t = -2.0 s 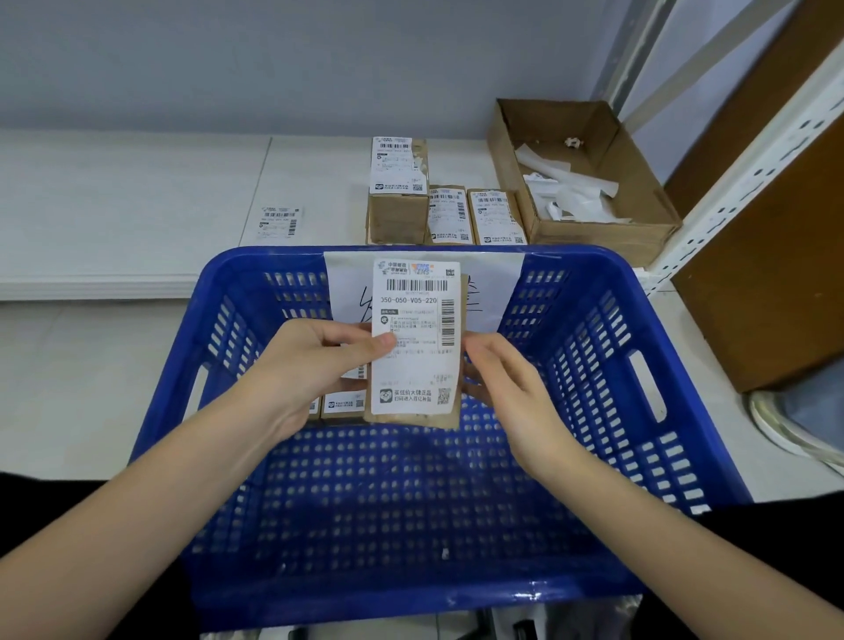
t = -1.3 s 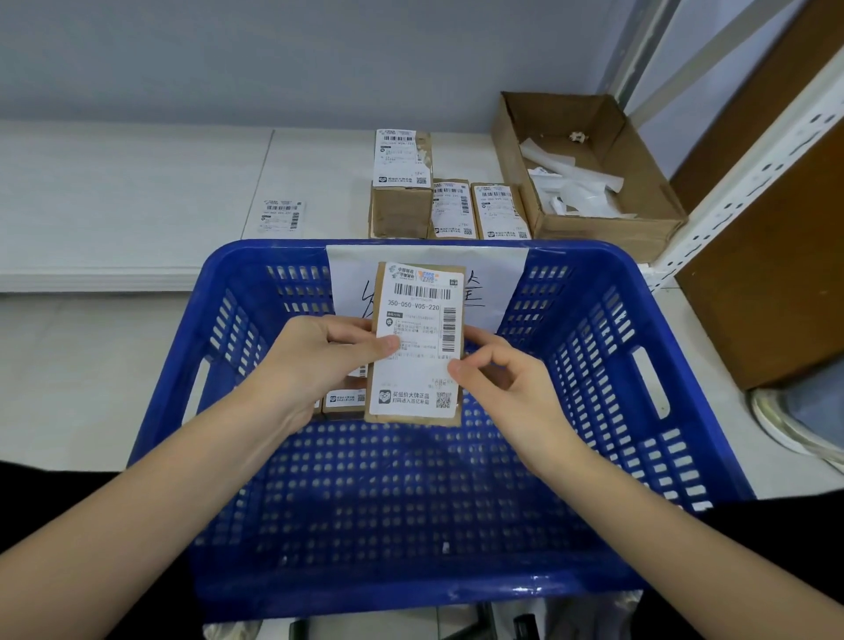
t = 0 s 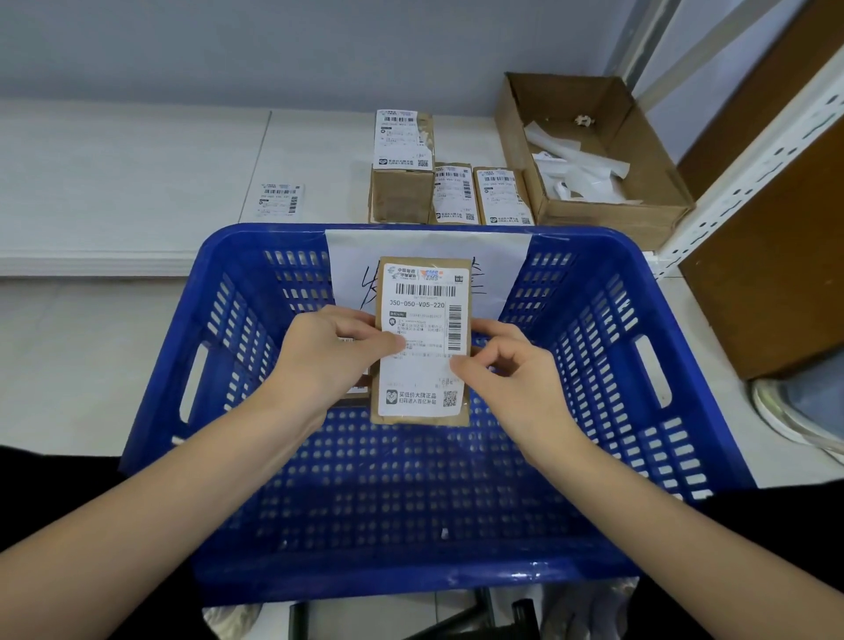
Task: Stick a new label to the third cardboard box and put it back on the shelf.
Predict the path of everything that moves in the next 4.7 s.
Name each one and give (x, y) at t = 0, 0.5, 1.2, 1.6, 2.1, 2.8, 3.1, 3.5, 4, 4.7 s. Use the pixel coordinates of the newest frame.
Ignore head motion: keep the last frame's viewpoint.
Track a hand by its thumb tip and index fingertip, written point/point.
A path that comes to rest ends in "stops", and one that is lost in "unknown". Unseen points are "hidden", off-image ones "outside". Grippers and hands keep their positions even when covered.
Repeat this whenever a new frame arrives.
small cardboard box: (422, 342) (414, 338) (424, 350) (436, 363) (428, 346) (427, 350) (424, 356) (424, 358) (432, 352) (476, 312)
new white shipping label: (423, 340) (414, 337) (425, 348) (436, 361) (429, 342) (423, 350) (420, 356) (430, 361) (440, 355) (478, 312)
left hand: (401, 338)/(398, 341) (392, 331)/(390, 330) (403, 343)/(399, 345) (414, 358)/(411, 356) (408, 335)/(404, 338) (407, 329)/(385, 343) (408, 335)/(372, 337) (433, 337)/(435, 290) (453, 340)/(431, 273) (460, 399)/(454, 331)
right hand: (453, 365)/(473, 387) (429, 380)/(464, 306) (442, 393)/(490, 260) (486, 314)/(494, 308) (466, 332)/(482, 288) (445, 352)/(484, 283) (442, 362)/(478, 294) (442, 361)/(467, 301) (445, 353)/(469, 291) (499, 314)/(533, 264)

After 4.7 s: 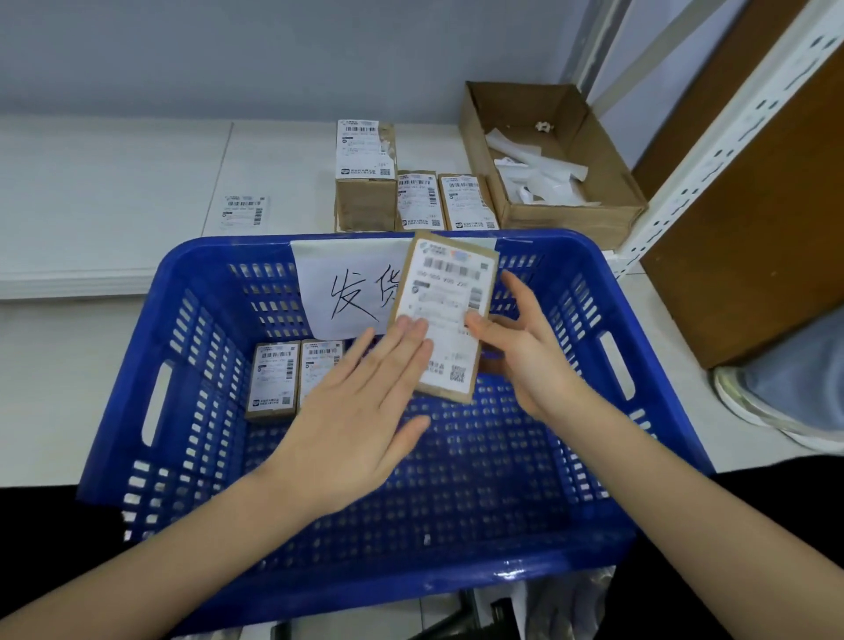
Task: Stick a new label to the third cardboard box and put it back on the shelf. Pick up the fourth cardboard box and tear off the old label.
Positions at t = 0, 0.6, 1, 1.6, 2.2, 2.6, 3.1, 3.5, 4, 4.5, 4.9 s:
small cardboard box: (442, 317) (427, 317) (427, 323) (431, 308) (434, 285) (462, 261) (446, 175) (444, 165) (442, 170) (446, 176) (451, 184)
new white shipping label: (442, 317) (430, 315) (429, 325) (433, 308) (441, 278) (465, 240) (448, 150) (443, 147) (443, 152) (447, 158) (453, 172)
small taped cardboard box: (365, 174) (365, 174) (365, 174) (365, 174) (365, 174) (365, 174) (368, 166) (368, 169) (367, 169) (371, 157) (366, 161)
worn white shipping label: (363, 149) (363, 149) (363, 149) (363, 149) (363, 149) (363, 149) (364, 131) (362, 131) (364, 134) (366, 122) (356, 132)
left hand: (427, 404)/(419, 337) (400, 351)/(389, 282) (395, 364)/(387, 289) (401, 374)/(390, 276) (435, 361)/(411, 296) (373, 246)/(356, 209) (401, 170)/(342, 145) (408, 167)/(344, 140) (404, 170)/(347, 141) (404, 163)/(349, 128) (399, 171)/(338, 127)
right hand: (463, 318)/(495, 268) (452, 316)/(458, 268) (416, 396)/(465, 281) (450, 354)/(460, 264) (397, 323)/(463, 255) (426, 282)/(486, 228) (416, 196)/(468, 147) (412, 182)/(462, 145) (415, 178)/(458, 154) (426, 174)/(460, 152) (384, 223)/(393, 173)

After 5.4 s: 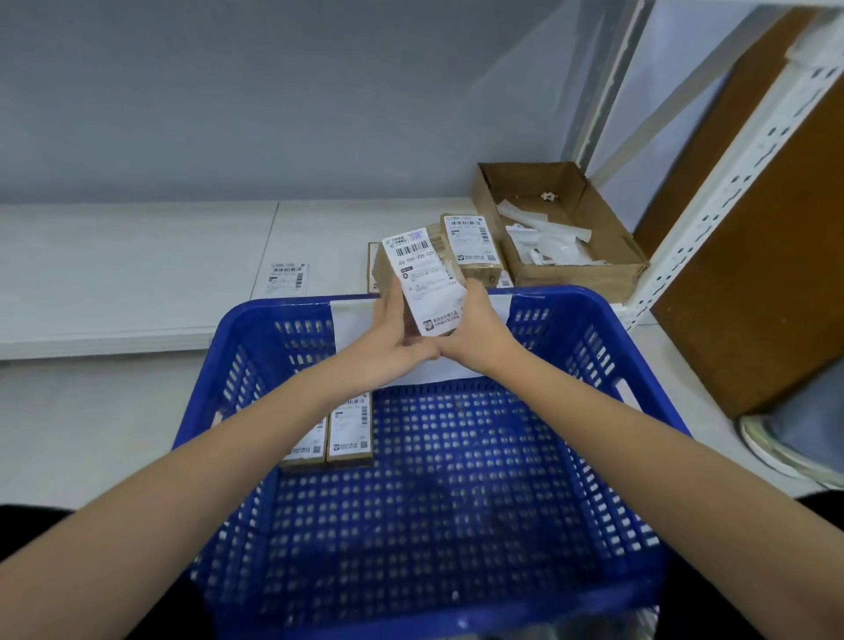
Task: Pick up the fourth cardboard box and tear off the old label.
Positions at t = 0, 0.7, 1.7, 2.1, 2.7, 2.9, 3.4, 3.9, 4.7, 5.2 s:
small taped cardboard box: (421, 278) (459, 378) (450, 413) (446, 417) stops
worn white shipping label: (425, 281) (459, 386) (451, 415) (448, 416) (445, 418) (442, 418) (450, 422) (457, 420) (453, 426) (456, 427)
left hand: (439, 346)/(416, 263) (422, 420)/(418, 304) (414, 477)/(409, 375) (409, 485)/(413, 378) (423, 475)/(417, 368) (421, 478)/(414, 369) (437, 482)/(428, 373) (434, 474)/(419, 366) (431, 484)/(428, 381) (438, 473)/(431, 384)
right hand: (400, 346)/(447, 290) (492, 424)/(473, 336) (415, 447)/(444, 440) (424, 452)/(436, 447) (448, 430)/(443, 438) (447, 432)/(438, 438) (432, 432)/(443, 436) (453, 414)/(453, 402) (470, 443)/(447, 411) (448, 406)/(441, 410)

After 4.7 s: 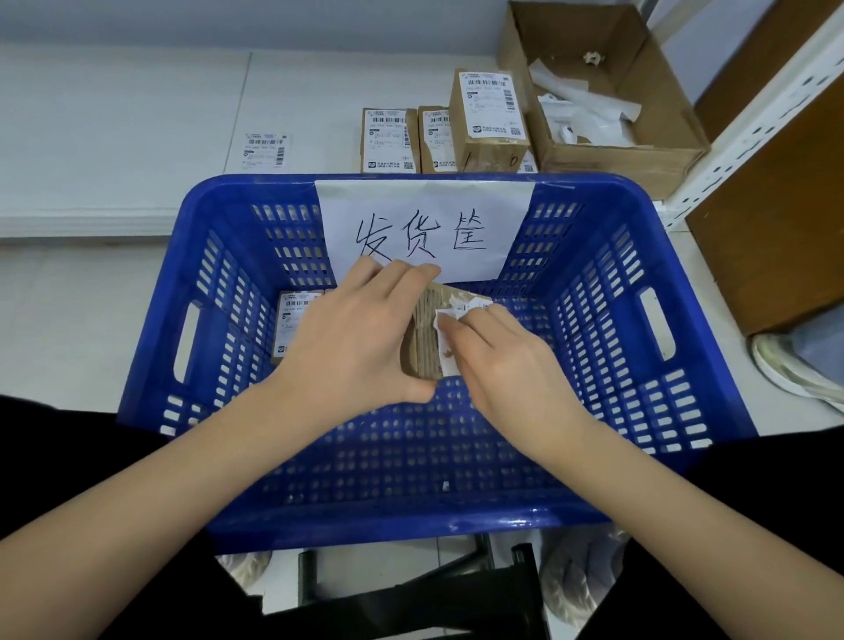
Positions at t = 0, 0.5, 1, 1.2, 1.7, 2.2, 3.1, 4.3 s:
small taped cardboard box: (446, 331) (448, 324) (451, 324) (442, 313) (451, 321) (458, 319) (461, 314) (468, 310)
worn white shipping label: (455, 331) (460, 333) (462, 328) (459, 313) (467, 317) (464, 314) (476, 314) (491, 307)
left hand: (425, 393)/(427, 278) (434, 383)/(431, 281) (431, 382)/(431, 282) (426, 366)/(421, 268) (435, 381)/(429, 282) (421, 403)/(405, 300) (424, 390)/(441, 292) (449, 371)/(463, 309)
right hand: (472, 351)/(449, 314) (450, 308)/(441, 312) (467, 323)/(433, 326) (446, 351)/(427, 328) (434, 341)/(446, 343) (432, 334)/(447, 308) (472, 304)/(470, 310) (492, 295)/(493, 301)

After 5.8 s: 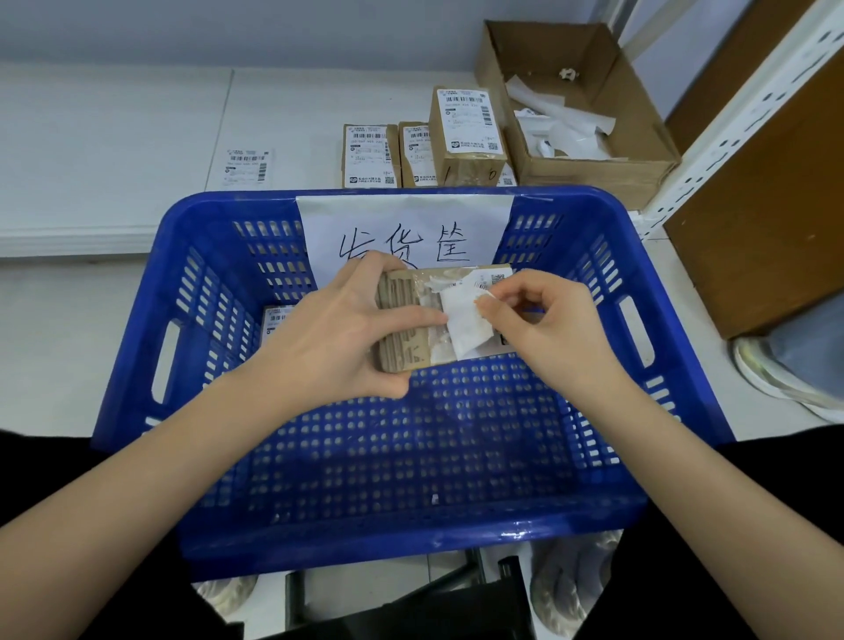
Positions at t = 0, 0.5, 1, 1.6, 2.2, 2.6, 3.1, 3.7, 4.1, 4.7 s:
small taped cardboard box: (443, 317) (442, 316) (438, 311) (423, 320) (433, 321) (435, 321) (435, 319) (436, 322) (431, 311) (439, 330)
worn white shipping label: (470, 314) (466, 308) (463, 305) (457, 316) (468, 320) (471, 319) (468, 316) (469, 320) (463, 309) (468, 332)
left hand: (409, 377)/(438, 319) (397, 394)/(423, 328) (394, 390)/(419, 321) (375, 393)/(403, 329) (380, 391)/(418, 329) (380, 396)/(418, 329) (380, 391)/(417, 327) (380, 395)/(415, 330) (401, 375)/(421, 319) (389, 407)/(423, 344)
right hand: (479, 295)/(478, 305) (468, 307)/(477, 319) (457, 317)/(460, 312) (483, 289)/(482, 271) (493, 284)/(501, 270) (494, 282)/(509, 271) (487, 293)/(489, 264) (500, 282)/(497, 275) (495, 284)/(492, 279) (480, 292)/(470, 279)

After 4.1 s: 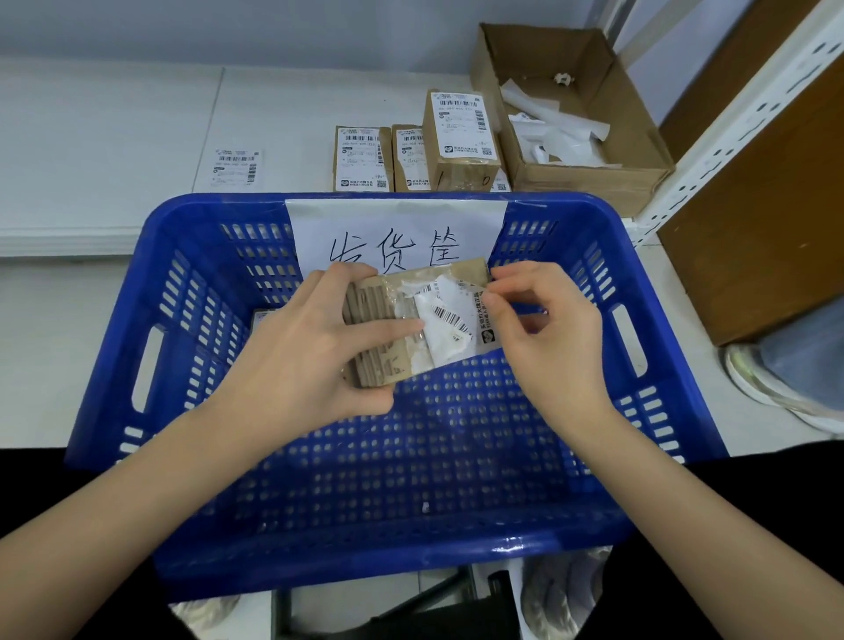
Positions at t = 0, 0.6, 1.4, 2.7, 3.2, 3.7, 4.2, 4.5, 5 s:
small taped cardboard box: (421, 322) (429, 341) (432, 354) (436, 347) (432, 335) (424, 313) (446, 327) stops
worn white shipping label: (454, 321) (459, 344) (463, 357) (466, 352) (468, 343) (453, 313) (470, 337) (476, 335) (484, 326)
left hand: (389, 389)/(410, 330) (377, 420)/(413, 355) (394, 412)/(421, 361) (399, 417)/(432, 352) (393, 408)/(427, 340) (382, 391)/(406, 323) (400, 405)/(434, 331) (405, 402)/(442, 330) (408, 398)/(442, 320)
right hand: (487, 295)/(484, 290) (471, 303)/(461, 289) (466, 322)/(462, 285) (485, 328)/(484, 330) (485, 317)/(479, 292) (433, 332)/(450, 306) (468, 320)/(482, 342) (477, 317)/(491, 340) (487, 305)/(496, 330)

